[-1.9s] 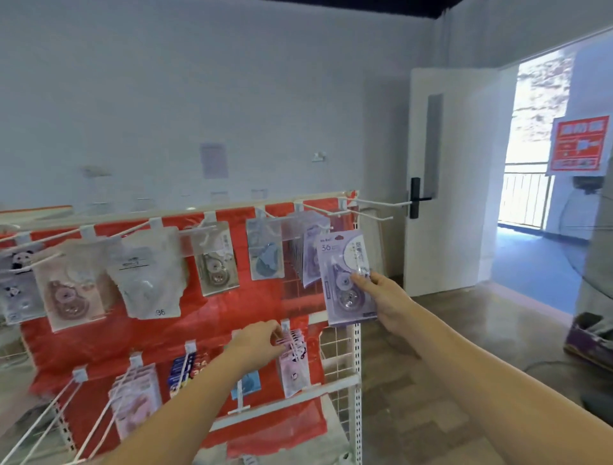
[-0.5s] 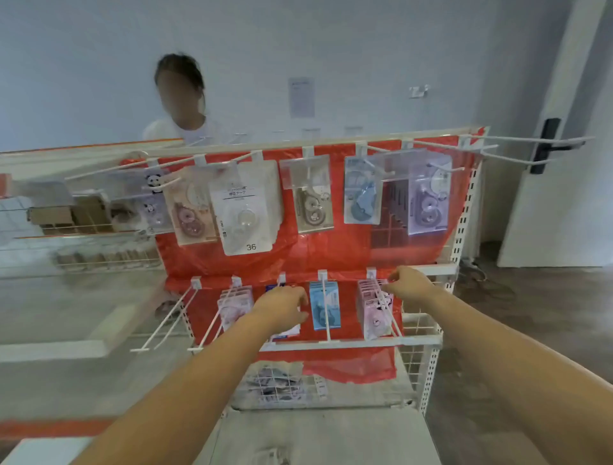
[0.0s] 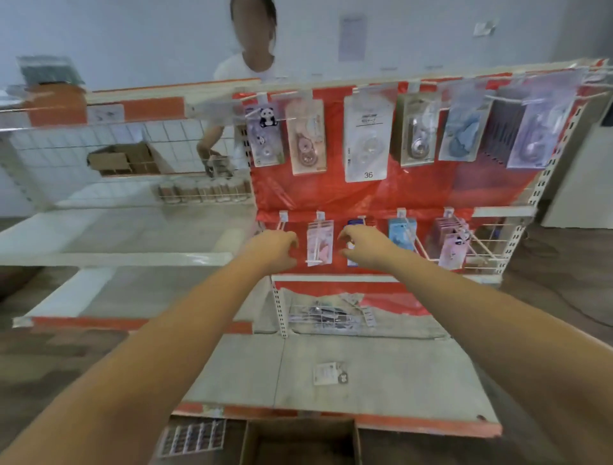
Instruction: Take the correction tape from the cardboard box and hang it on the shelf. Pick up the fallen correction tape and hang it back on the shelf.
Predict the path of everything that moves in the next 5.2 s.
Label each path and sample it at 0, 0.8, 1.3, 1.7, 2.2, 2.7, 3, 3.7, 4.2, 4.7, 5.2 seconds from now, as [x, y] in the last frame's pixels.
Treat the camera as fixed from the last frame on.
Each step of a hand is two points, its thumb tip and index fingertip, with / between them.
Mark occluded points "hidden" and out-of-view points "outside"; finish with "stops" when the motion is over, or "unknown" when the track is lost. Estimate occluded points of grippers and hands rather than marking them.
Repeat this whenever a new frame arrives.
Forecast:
purple correction tape pack: hidden hidden outside outside outside outside [302, 449] [327, 379] [430, 316] [576, 196] outside
left hand: [296, 258]/[293, 247] [277, 442]/[275, 433] outside outside outside outside outside [278, 410]/[278, 405] [329, 327]/[330, 319] [418, 255]/[416, 247] [467, 230]/[464, 226]
right hand: [342, 248]/[341, 237] [317, 434]/[315, 428] outside outside outside outside [312, 464]/[315, 455] [335, 399]/[343, 391] [431, 337]/[432, 328] [572, 216]/[563, 214] [609, 150]/[604, 149]

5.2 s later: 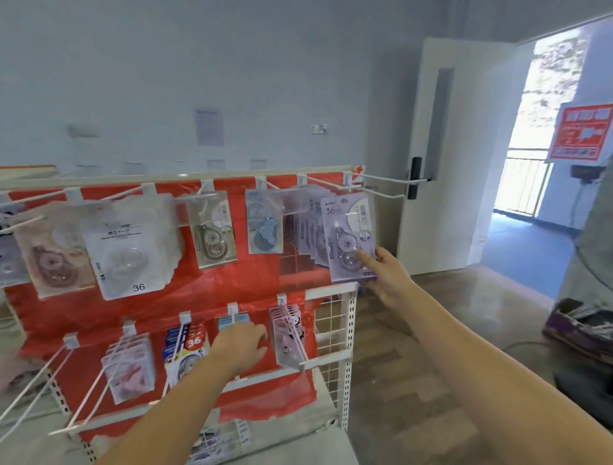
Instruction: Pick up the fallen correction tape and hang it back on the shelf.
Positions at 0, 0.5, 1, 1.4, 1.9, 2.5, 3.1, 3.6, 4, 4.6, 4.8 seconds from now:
purple correction tape pack: [349, 237] [341, 240] [326, 233] [321, 224] stops
left hand: [264, 340]/[266, 331] [265, 338]/[266, 330] [266, 341]/[266, 332] [261, 343]/[260, 338] [203, 351]/[202, 341] outside outside outside outside outside outside
right hand: [354, 250]/[353, 248] [348, 256]/[343, 255] [326, 244]/[332, 255] [321, 234]/[329, 243] [299, 281]/[299, 280] outside outside outside outside outside outside

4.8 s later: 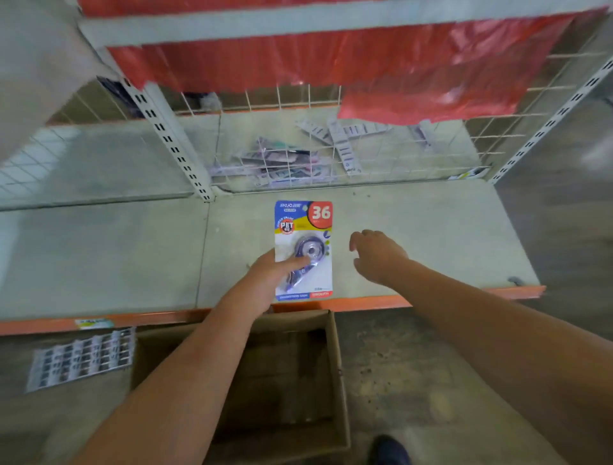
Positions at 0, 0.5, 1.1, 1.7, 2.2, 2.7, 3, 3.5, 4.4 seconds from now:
right hand: [362, 252]/[354, 242] outside unknown

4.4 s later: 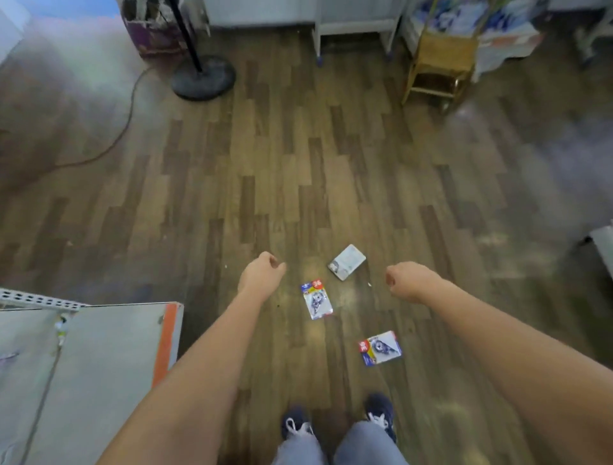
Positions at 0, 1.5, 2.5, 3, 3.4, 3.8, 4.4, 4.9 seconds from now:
blue and white 36 correction tape pack: [317, 299] [318, 300] [315, 306] [262, 303] outside hidden hidden hidden
blue and white 36 correction tape pack: [380, 348] [378, 352] [367, 310] [343, 280] [179, 165] outside outside outside
left hand: [283, 263]/[275, 263] [324, 298]/[301, 301] [315, 309]/[310, 305] [274, 311]/[263, 301] [50, 258]/[53, 243] outside unknown
right hand: [393, 284]/[389, 279] [381, 350]/[373, 331] [364, 309]/[367, 310] [341, 285]/[339, 281] [181, 173]/[183, 170] outside outside outside

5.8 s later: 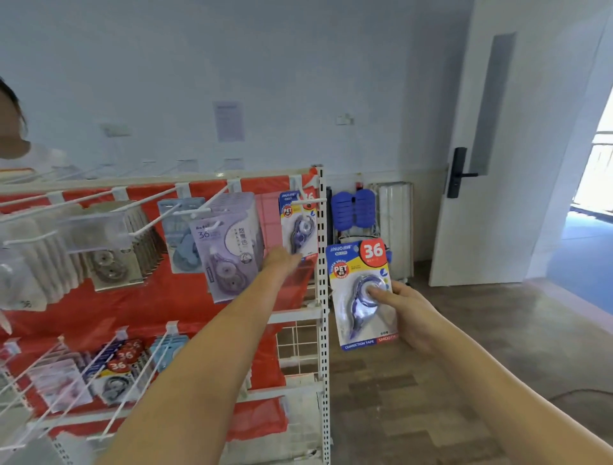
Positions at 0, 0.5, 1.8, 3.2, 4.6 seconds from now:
blue and white 36 correction tape pack: [299, 223] [288, 206] hidden hidden hidden
blue and white 36 correction tape pack: [362, 293] [313, 262] [292, 218] stops
left hand: [302, 251]/[292, 256] [285, 293]/[282, 284] [354, 354]/[347, 348] outside outside
right hand: [366, 290]/[359, 285] [314, 263]/[311, 255] [438, 360]/[439, 352] outside outside

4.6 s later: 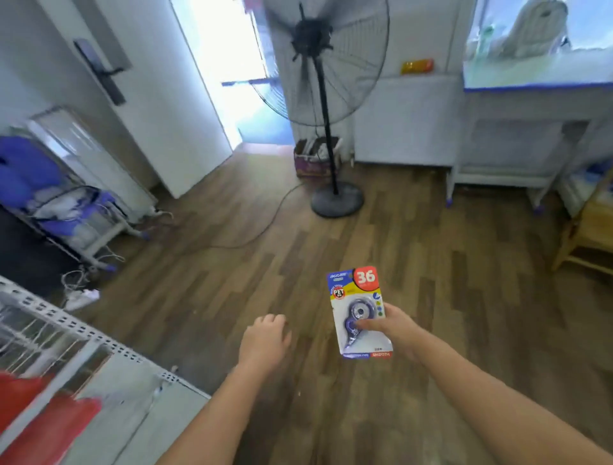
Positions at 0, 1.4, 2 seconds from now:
blue and white 36 correction tape pack: [359, 313] outside outside
left hand: [289, 327]/[285, 319] outside outside
right hand: [353, 330]/[352, 315] outside outside

